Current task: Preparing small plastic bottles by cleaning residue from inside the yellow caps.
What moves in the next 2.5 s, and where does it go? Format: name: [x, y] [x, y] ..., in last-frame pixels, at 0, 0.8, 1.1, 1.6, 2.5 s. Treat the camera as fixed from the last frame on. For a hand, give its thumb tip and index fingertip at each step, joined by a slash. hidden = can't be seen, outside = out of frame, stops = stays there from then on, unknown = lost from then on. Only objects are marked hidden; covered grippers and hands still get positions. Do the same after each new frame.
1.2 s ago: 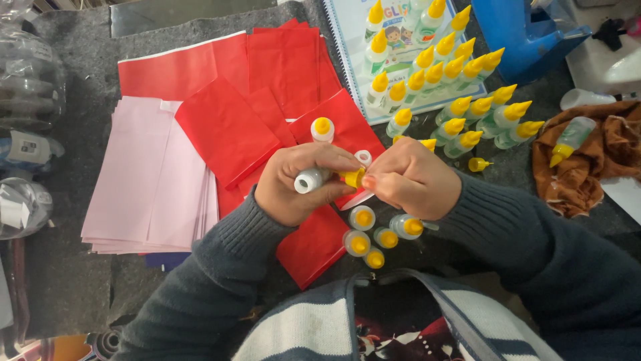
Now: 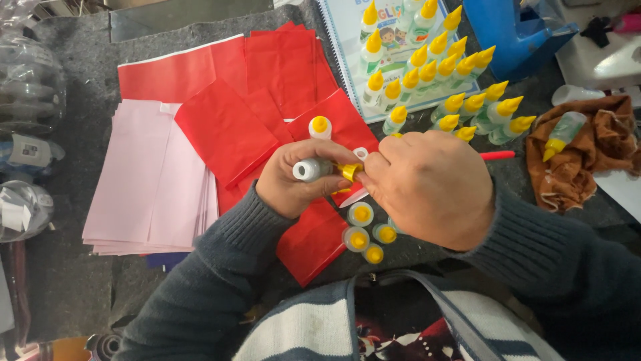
small open white plastic bottle: [311, 169] [314, 177] [317, 181] stops
yellow nozzle cap: [350, 171] [352, 180] [354, 186] stops
thin red-handled tool: [495, 155] [479, 144] [455, 136] hidden hidden
left hand: [344, 187]/[352, 162] [348, 195]/[359, 171] [350, 199]/[360, 178] [351, 206]/[360, 182] [349, 205]/[357, 184]
right hand: [362, 183]/[384, 181] [367, 187]/[383, 181] [367, 192]/[389, 186] [370, 196]/[384, 193] [376, 202]/[410, 196]

